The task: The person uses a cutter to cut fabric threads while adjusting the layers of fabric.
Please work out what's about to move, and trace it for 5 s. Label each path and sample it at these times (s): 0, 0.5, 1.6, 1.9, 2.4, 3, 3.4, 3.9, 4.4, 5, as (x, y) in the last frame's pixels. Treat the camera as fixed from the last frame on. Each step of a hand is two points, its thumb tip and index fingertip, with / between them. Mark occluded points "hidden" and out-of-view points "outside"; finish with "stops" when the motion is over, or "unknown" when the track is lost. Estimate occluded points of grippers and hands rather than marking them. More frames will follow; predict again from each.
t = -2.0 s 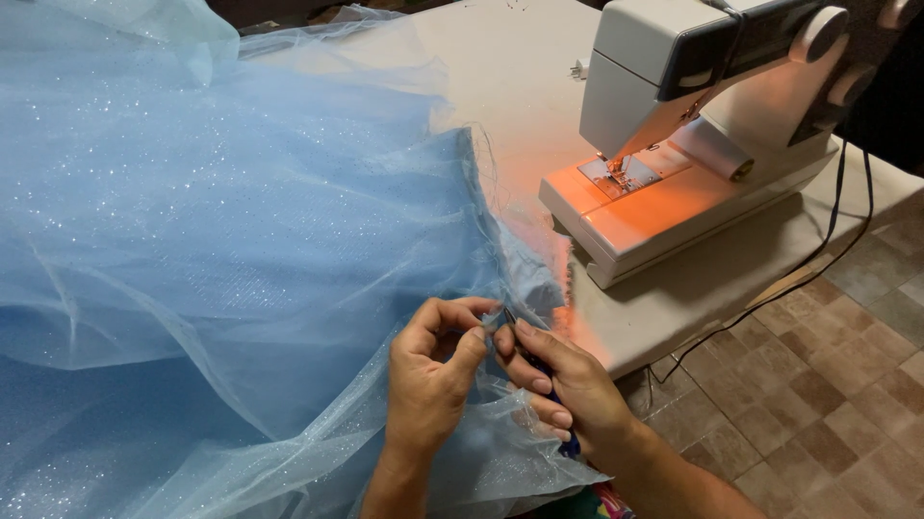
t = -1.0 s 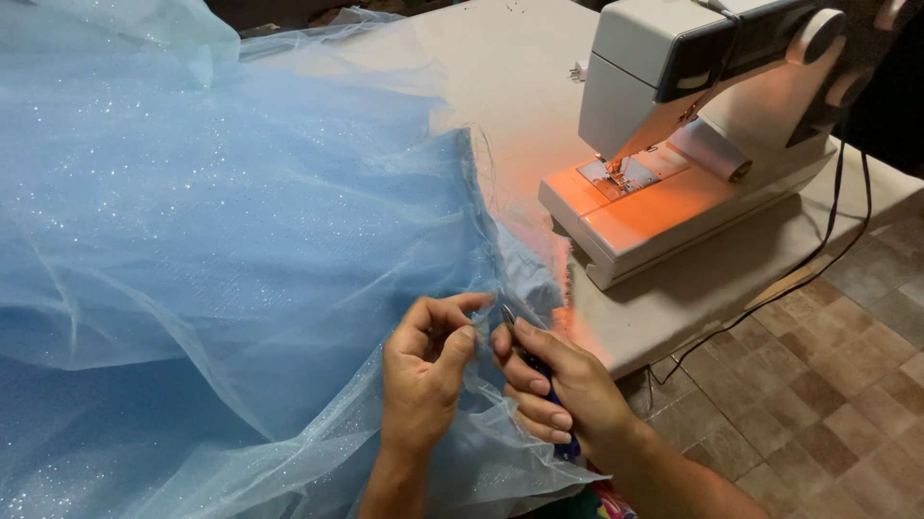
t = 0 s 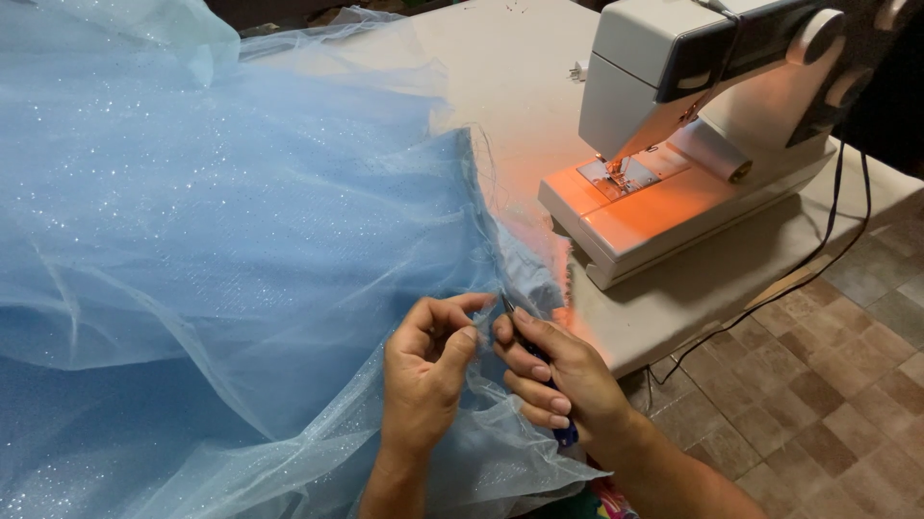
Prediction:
blue-handled thread snips: (537, 362) (536, 362) (555, 297) (568, 332) (576, 333) (557, 405) (534, 385) (531, 381) (530, 378) (553, 349)
left hand: (472, 329)/(469, 332) (464, 325)/(461, 333) (493, 320)/(481, 299) (510, 325)/(489, 317) (485, 329)/(492, 332) (472, 324)/(471, 328) stops
right hand: (517, 307)/(503, 336) (513, 311)/(494, 341) (513, 295)/(512, 286) (523, 326)/(516, 320) (533, 319)/(527, 317) (551, 361)/(499, 364) (512, 338)/(490, 371) (510, 332)/(491, 369) (509, 327)/(494, 366) (539, 344)/(516, 333)

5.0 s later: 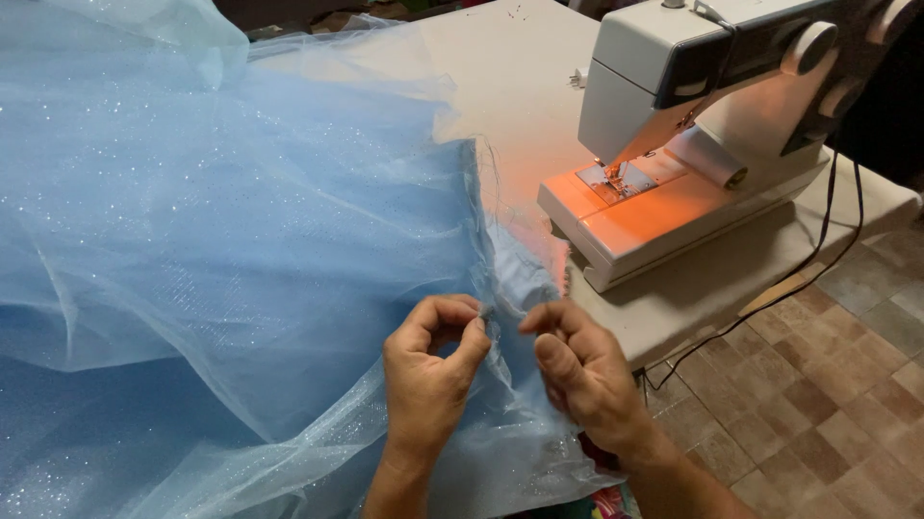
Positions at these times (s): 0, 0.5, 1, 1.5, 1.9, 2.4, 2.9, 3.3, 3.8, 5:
blue-handled thread snips: (558, 349) (576, 327) (543, 386) (537, 380) (536, 377) (537, 376) (539, 374) (554, 347) (570, 315) (535, 370)
right hand: (545, 342)/(522, 333) (536, 315)/(540, 321) (525, 333)/(496, 372) (517, 327)/(495, 368) (517, 327)/(494, 368) (515, 325)/(495, 366) (520, 322)/(501, 363) (561, 342)/(534, 324) (534, 302)/(535, 306) (511, 316)/(496, 359)

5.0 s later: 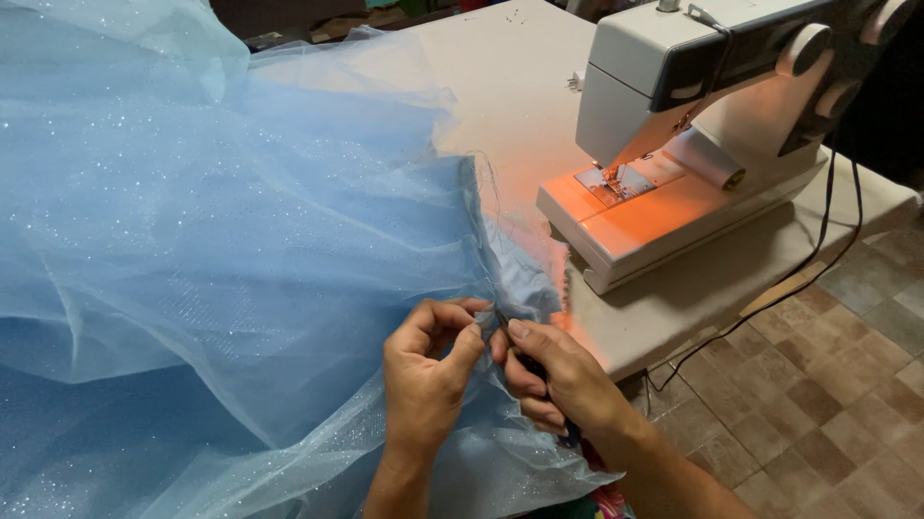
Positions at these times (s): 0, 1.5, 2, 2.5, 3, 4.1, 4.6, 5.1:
blue-handled thread snips: (536, 371) (538, 369) (556, 320) (544, 343) (531, 367) (528, 361) (540, 329) (551, 299)
right hand: (511, 317)/(496, 360) (513, 315)/(500, 358) (516, 310)/(522, 307) (568, 327)/(536, 314) (506, 317)/(488, 359) (506, 312)/(490, 354) (544, 323)/(525, 320) (510, 300)/(517, 292)

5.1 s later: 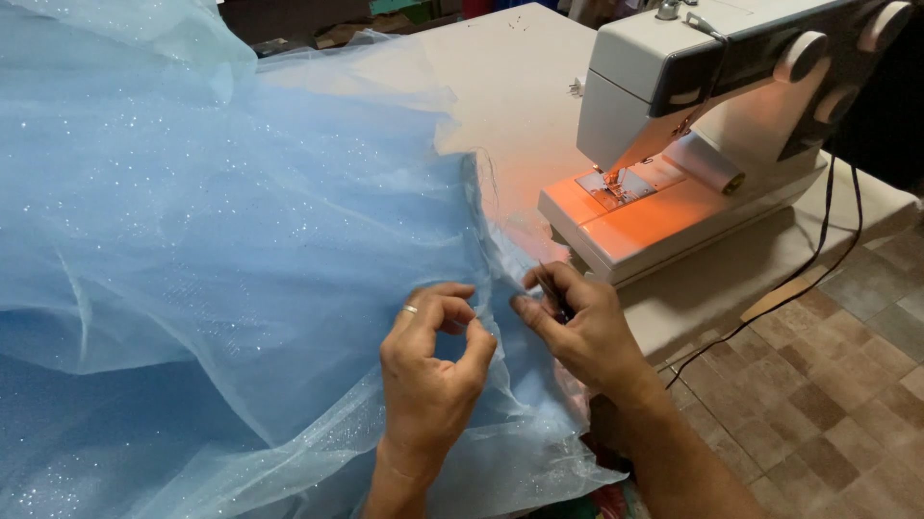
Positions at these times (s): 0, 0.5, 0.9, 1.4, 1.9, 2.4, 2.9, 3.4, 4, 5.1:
blue-handled thread snips: (557, 303) (554, 268) (562, 271) (608, 247) (721, 292) (682, 290) (554, 174) (518, 148) hidden hidden
long loose thread: (494, 179) (494, 179) (494, 179) (495, 169) (495, 160) (496, 153) (524, 116) hidden hidden (545, 126)
left hand: (471, 326)/(472, 329) (470, 265)/(473, 236) (489, 259)/(486, 260) (677, 305)/(647, 267) (470, 114)/(454, 89) (493, 121)/(491, 117) (555, 50)/(543, 80) (555, 47)/(543, 42) (582, 25)/(586, 22) (622, 18)/(610, 12)
right hand: (517, 304)/(524, 296) (513, 264)/(508, 248) (522, 270)/(515, 254) (560, 247)/(560, 237) (711, 302)/(706, 294) (684, 303)/(638, 266) (548, 151)/(521, 202) (504, 121)/(507, 182) (497, 136)/(500, 179) (524, 255)/(542, 282)

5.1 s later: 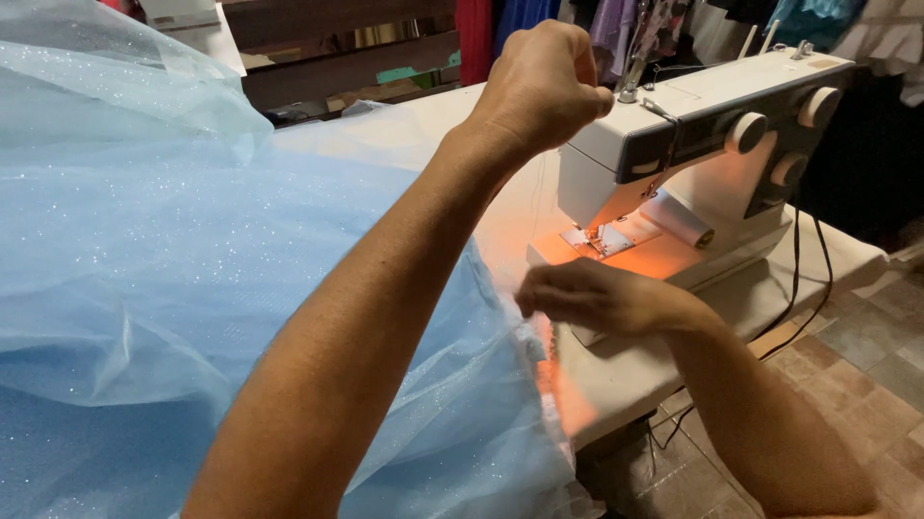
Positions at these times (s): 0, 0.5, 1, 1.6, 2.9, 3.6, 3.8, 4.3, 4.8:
blue-handled thread snips: hidden hidden hidden (570, 365) (580, 326) (579, 337) (591, 343) (529, 401) (529, 402)
glittery blue tulle dress: (267, 319) (267, 319) (267, 319) (285, 320) (298, 340) (291, 346) (289, 349) (282, 349) (281, 348)
left hand: (602, 103)/(592, 99) (884, 260)/(889, 251) outside (459, 385)/(468, 391) (546, 351)/(521, 288) (501, 348)/(497, 335) (488, 337)/(493, 332) (483, 334)/(483, 336) (479, 328)/(478, 331)

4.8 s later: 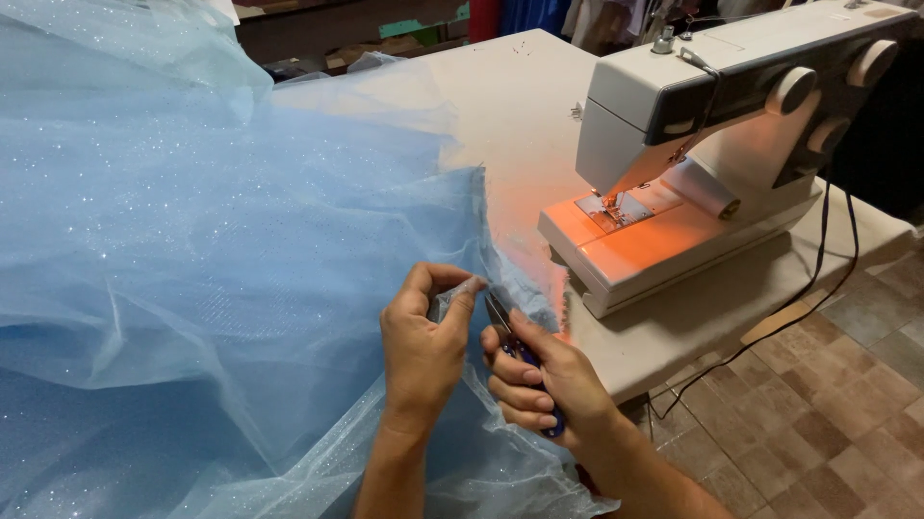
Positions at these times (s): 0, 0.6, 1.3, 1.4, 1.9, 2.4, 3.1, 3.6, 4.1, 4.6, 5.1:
blue-handled thread snips: (521, 355) (520, 348) (522, 346) (522, 346) (532, 351) (551, 282) (559, 281) (524, 355) (508, 344) stops
left hand: (473, 281)/(472, 284) (477, 281)/(475, 285) (481, 281)/(477, 285) (480, 280)/(479, 286) (474, 275)/(473, 281) (475, 292)/(471, 281) (473, 291)/(465, 272) (460, 280)/(447, 264) stops
right hand: (513, 309)/(488, 344) (509, 305)/(493, 340) (510, 304)/(496, 336) (511, 304)/(496, 336) (529, 305)/(499, 342) (503, 286)/(518, 256) (508, 284)/(525, 255) (527, 308)/(477, 333) (496, 291)/(465, 314) stops

